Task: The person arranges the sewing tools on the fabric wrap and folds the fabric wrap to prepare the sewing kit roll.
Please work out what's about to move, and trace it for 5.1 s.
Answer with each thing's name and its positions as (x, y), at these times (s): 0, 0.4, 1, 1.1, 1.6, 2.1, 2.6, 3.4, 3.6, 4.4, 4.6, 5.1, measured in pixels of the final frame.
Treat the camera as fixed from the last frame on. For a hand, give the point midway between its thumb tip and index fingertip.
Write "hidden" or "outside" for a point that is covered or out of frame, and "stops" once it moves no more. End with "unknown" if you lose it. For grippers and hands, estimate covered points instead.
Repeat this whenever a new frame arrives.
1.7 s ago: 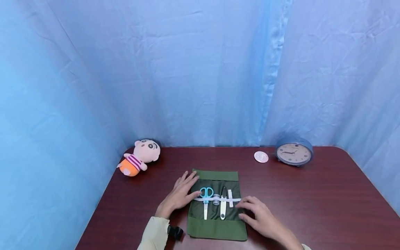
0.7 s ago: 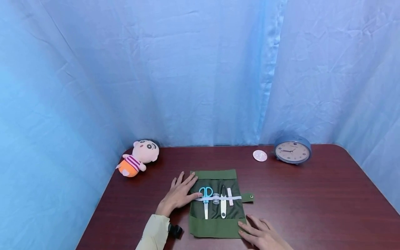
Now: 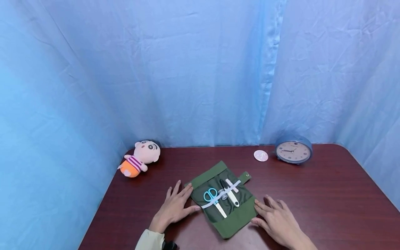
green fabric sewing kit wrap with tools: (223, 199) (224, 197) (226, 193) (227, 192) (228, 193) (228, 194) (228, 193) (228, 191) stops
left hand: (199, 195) (200, 204) (205, 218) (206, 220) (210, 229) (209, 222) (209, 216) (206, 208) (206, 204) stops
right hand: (254, 211) (255, 197) (250, 184) (249, 182) (248, 178) (248, 178) (249, 210) (256, 204) (257, 201) (258, 199) (257, 201) (259, 205)

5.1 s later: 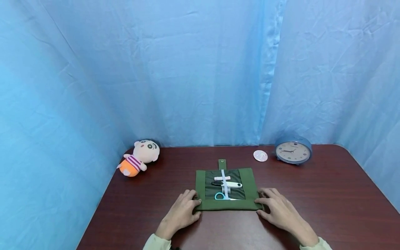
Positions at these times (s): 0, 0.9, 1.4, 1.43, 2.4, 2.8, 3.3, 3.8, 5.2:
green fabric sewing kit wrap with tools: (227, 190) (227, 192) (228, 206) stops
left hand: (204, 204) (203, 205) (199, 218) (198, 218) (200, 205) (199, 205) (198, 205) (202, 203) (210, 210)
right hand: (258, 205) (259, 205) (262, 211) (262, 211) (257, 198) (257, 196) (258, 197) (256, 201) (255, 211)

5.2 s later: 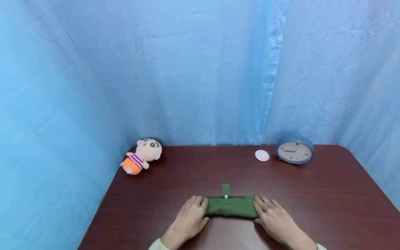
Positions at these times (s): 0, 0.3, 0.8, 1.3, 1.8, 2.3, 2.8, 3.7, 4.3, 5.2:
left hand: (211, 208) (222, 208) (223, 210) (224, 211) unknown
right hand: (257, 210) (256, 211) (256, 211) (255, 208) (240, 194) (229, 186) (229, 187) (230, 198) (230, 200) (230, 208)

